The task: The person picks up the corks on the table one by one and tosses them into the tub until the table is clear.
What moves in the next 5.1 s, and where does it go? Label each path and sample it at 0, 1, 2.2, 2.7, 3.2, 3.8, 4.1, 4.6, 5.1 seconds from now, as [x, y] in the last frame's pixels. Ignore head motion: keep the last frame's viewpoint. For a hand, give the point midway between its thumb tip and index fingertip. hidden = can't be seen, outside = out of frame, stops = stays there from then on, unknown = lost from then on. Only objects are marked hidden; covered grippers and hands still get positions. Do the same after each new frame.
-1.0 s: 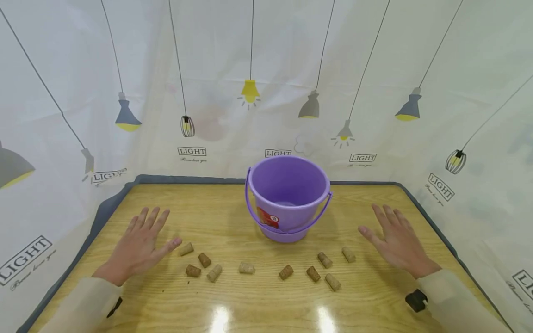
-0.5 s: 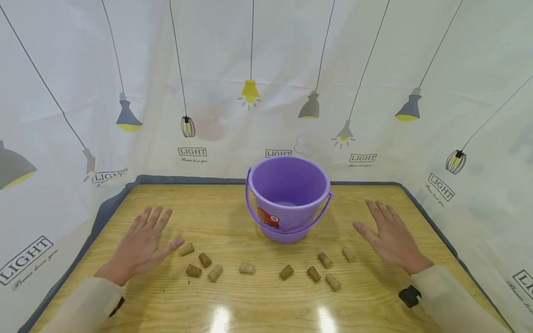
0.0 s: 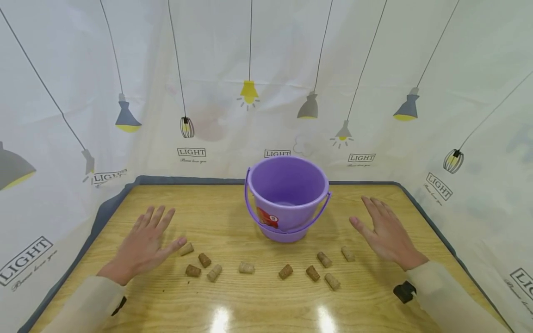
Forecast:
right hand: [354, 205] [345, 197] [331, 186] [324, 182] [319, 179] stops

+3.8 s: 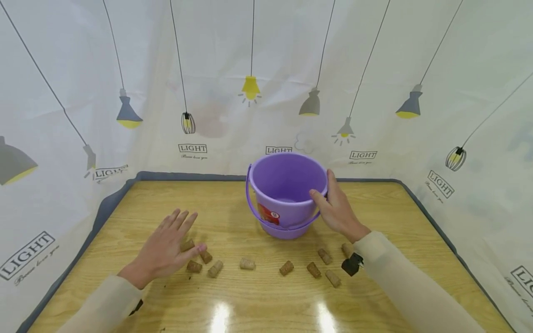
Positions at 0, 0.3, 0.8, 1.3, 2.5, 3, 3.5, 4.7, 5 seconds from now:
light tan cork: [187, 245] [187, 245] [187, 245] [187, 245] [188, 244] [194, 235] [204, 227] [226, 208] [232, 203]
left hand: [204, 225] [202, 221] [193, 226] [192, 237] [193, 243] [199, 235] [207, 228] [228, 208] [233, 204]

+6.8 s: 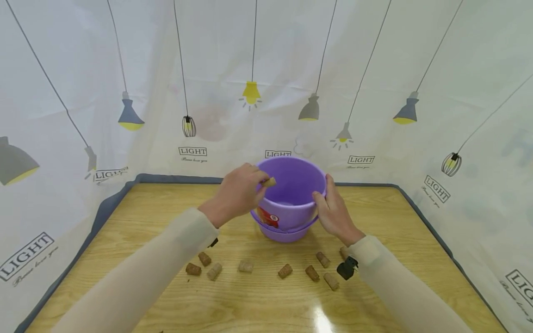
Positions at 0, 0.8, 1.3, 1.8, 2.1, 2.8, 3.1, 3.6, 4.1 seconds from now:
light tan cork: [269, 183] [280, 198] hidden hidden hidden hidden hidden hidden hidden
left hand: [268, 184] [278, 186] [275, 185] [264, 185] [257, 185] [238, 191] [232, 196] [223, 207] [217, 217]

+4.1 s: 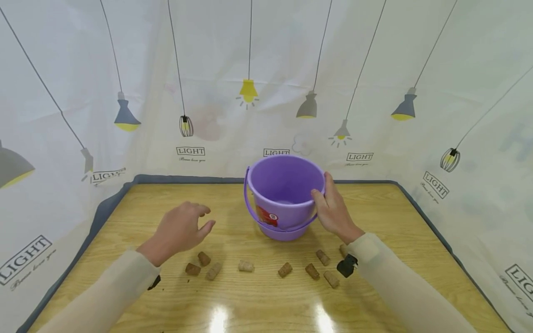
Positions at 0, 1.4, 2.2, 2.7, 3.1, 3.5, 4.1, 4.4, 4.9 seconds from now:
brown cork: [204, 258] [204, 258] [204, 257] [204, 256] [206, 251] [209, 245] [216, 236] [219, 232] [226, 225]
left hand: [216, 216] [205, 249] [208, 258] [208, 258] [211, 253] [216, 247] [222, 239] [224, 235] [232, 230]

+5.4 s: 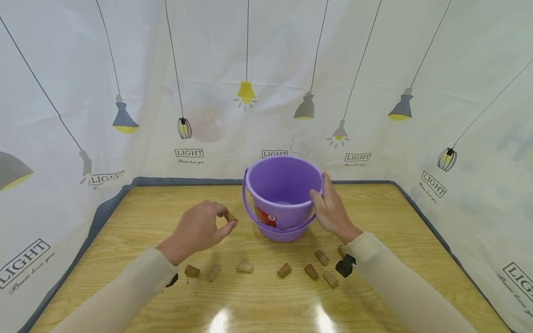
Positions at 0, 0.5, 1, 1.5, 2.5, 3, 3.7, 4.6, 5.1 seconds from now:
brown cork: [231, 217] [239, 209] [245, 201] [251, 195] [267, 187] [273, 185] hidden [293, 202] [293, 202]
left hand: [236, 221] [242, 211] [248, 204] [254, 198] [270, 191] [277, 190] [280, 186] [268, 189] [257, 191]

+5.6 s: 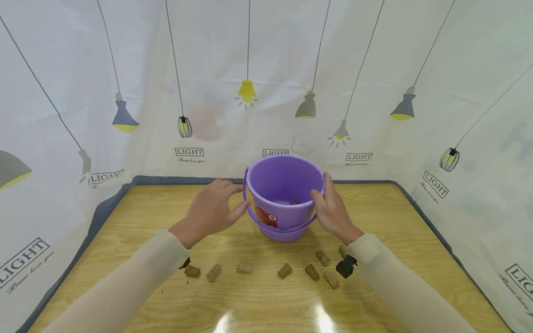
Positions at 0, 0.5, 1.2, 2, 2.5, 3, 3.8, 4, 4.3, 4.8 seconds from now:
dark brown cork: [192, 271] [192, 271] [192, 271] [192, 271] [192, 271] [192, 271] [192, 269] [192, 268] [192, 265] [197, 257]
left hand: [248, 196] [236, 204] [218, 220] [208, 254] [203, 267] [198, 269] [195, 266] [194, 266] [195, 262] [204, 258]

